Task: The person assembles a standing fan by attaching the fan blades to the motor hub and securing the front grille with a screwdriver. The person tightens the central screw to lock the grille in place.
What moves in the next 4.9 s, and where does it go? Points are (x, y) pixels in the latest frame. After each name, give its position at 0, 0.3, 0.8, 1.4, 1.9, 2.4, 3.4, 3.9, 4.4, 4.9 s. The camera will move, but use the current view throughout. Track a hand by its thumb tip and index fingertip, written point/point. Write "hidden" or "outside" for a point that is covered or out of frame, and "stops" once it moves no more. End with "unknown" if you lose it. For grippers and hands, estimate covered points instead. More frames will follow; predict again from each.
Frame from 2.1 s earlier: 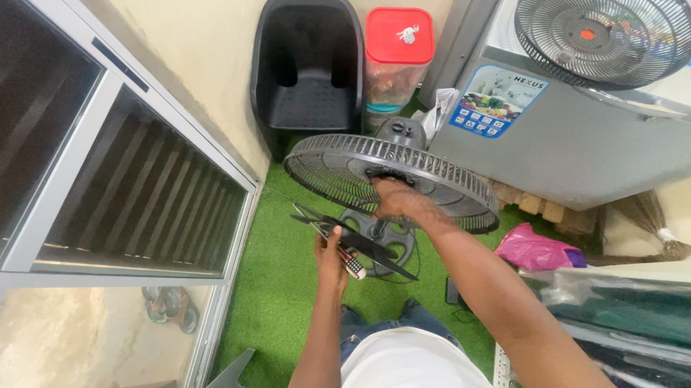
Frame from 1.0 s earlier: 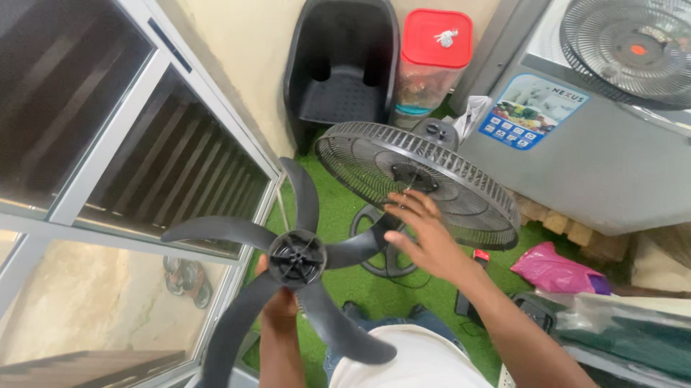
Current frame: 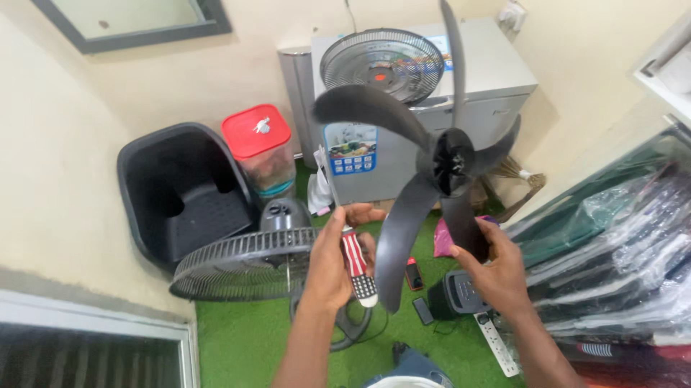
black five-blade fan propeller: (452, 162) (438, 168) (344, 147) (298, 117) (265, 144) (329, 124) stops
screwdriver with stars-and-stripes handle: (350, 239) (359, 240) (318, 259) (382, 338) (394, 379) (424, 369) (307, 336) (317, 304) (315, 302) (326, 319)
left hand: (338, 208)/(369, 208) (391, 245)/(378, 235) (305, 233)/(309, 236) (403, 332)/(395, 325) (418, 379)/(416, 361) (413, 385)/(425, 368) (317, 334)/(314, 313) (323, 304)/(313, 276) (321, 301)/(308, 277) (335, 328)/(323, 296)
right hand: (451, 248)/(465, 220) (443, 247)/(456, 231) (378, 208)/(392, 197) (330, 158)/(346, 153) (345, 179)/(348, 169) (409, 340)/(414, 352) (312, 245)/(304, 244) (311, 257)/(305, 253) (309, 264)/(305, 262) (322, 270)/(316, 281)

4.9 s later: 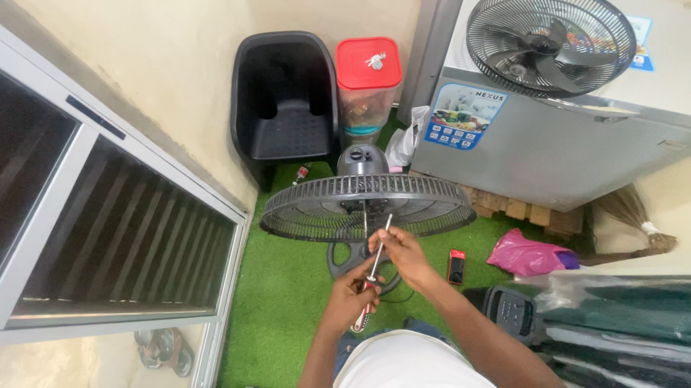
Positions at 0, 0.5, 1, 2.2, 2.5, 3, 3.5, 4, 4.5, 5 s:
screwdriver with stars-and-stripes handle: (370, 280) (373, 303) (378, 272) (372, 293) (375, 293) (364, 287) (363, 305) (373, 279) (349, 261) (351, 256)
left hand: (377, 292)/(375, 259) (376, 315)/(379, 309) (365, 289)/(366, 266) (353, 298)/(362, 290) (369, 305)/(367, 287) (360, 298)/(356, 283) (359, 318)/(354, 304) (374, 291)/(372, 290) (351, 275)/(356, 281) (352, 269)/(358, 273)
right hand: (383, 233)/(373, 241) (509, 245)/(487, 251) (419, 267)/(414, 250) (403, 297)/(392, 279) (406, 298)/(395, 285) (396, 290)/(396, 273) (415, 304)/(405, 300) (397, 266)/(391, 252) (374, 235)/(375, 226) (361, 219)/(358, 226)

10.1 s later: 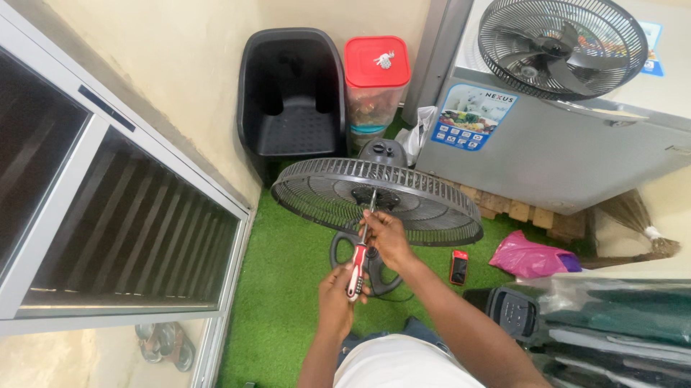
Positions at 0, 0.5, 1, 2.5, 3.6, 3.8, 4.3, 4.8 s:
right hand: (366, 212)/(363, 223) (366, 213)/(362, 219) (377, 201)/(372, 199) (377, 199)/(374, 198) (382, 193)/(376, 197) stops

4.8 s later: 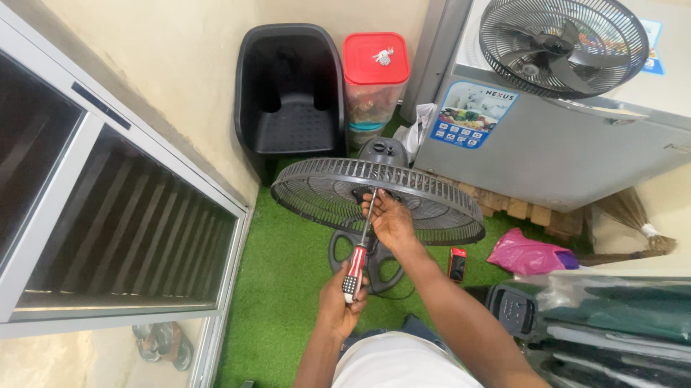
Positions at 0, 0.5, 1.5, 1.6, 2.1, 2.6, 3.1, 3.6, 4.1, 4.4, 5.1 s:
screwdriver with stars-and-stripes handle: (360, 249) (358, 250) (349, 258) (347, 259) (344, 266) (362, 275) (375, 254) stops
left hand: (343, 265)/(358, 267) (347, 270)/(354, 267) (339, 279)/(343, 274) (337, 279)/(342, 275) (329, 286)/(338, 280) (360, 296)/(358, 288) (375, 271)/(374, 268) (376, 273)/(378, 271) (373, 273)/(377, 273) stops
right hand: (382, 191)/(377, 194) (383, 192)/(377, 196) (384, 191)/(379, 195) (384, 193)/(380, 196) (384, 218)/(385, 212) (425, 244)/(415, 247) (430, 241)/(422, 244) (421, 234)/(413, 237) (413, 223)/(402, 226) (411, 218)/(399, 221) (405, 216)/(395, 216)

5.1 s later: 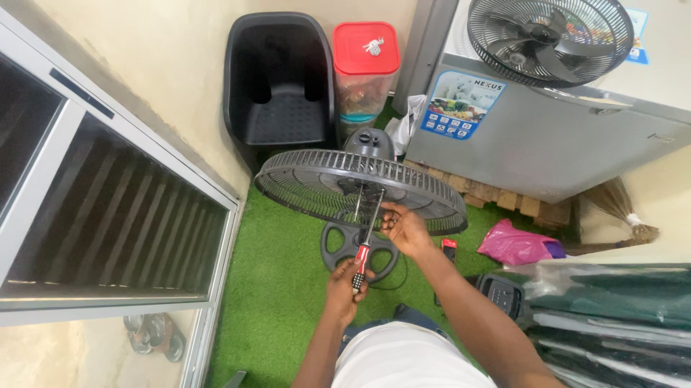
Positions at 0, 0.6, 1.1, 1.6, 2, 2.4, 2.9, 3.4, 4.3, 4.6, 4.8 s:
screwdriver with stars-and-stripes handle: (365, 246) (365, 246) (368, 246) (370, 245) (376, 244) (377, 243) (375, 244) (374, 240) (378, 241) stops
left hand: (356, 262)/(361, 262) (358, 262)/(362, 264) (363, 263)/(367, 263) (372, 264)/(371, 261) (367, 261)/(377, 261) (388, 262)/(375, 262) (367, 259)/(382, 261) (376, 261)/(373, 260) (387, 256)/(383, 260) (380, 255)/(397, 257) (395, 259)/(384, 259)
right hand: (393, 206)/(383, 206) (386, 203)/(376, 203) (387, 203)/(377, 203) (387, 202)/(379, 202) (383, 205)/(376, 207) (376, 199)/(371, 206) (371, 201)/(368, 209) (384, 194)/(380, 200) (381, 193)/(378, 198) stops

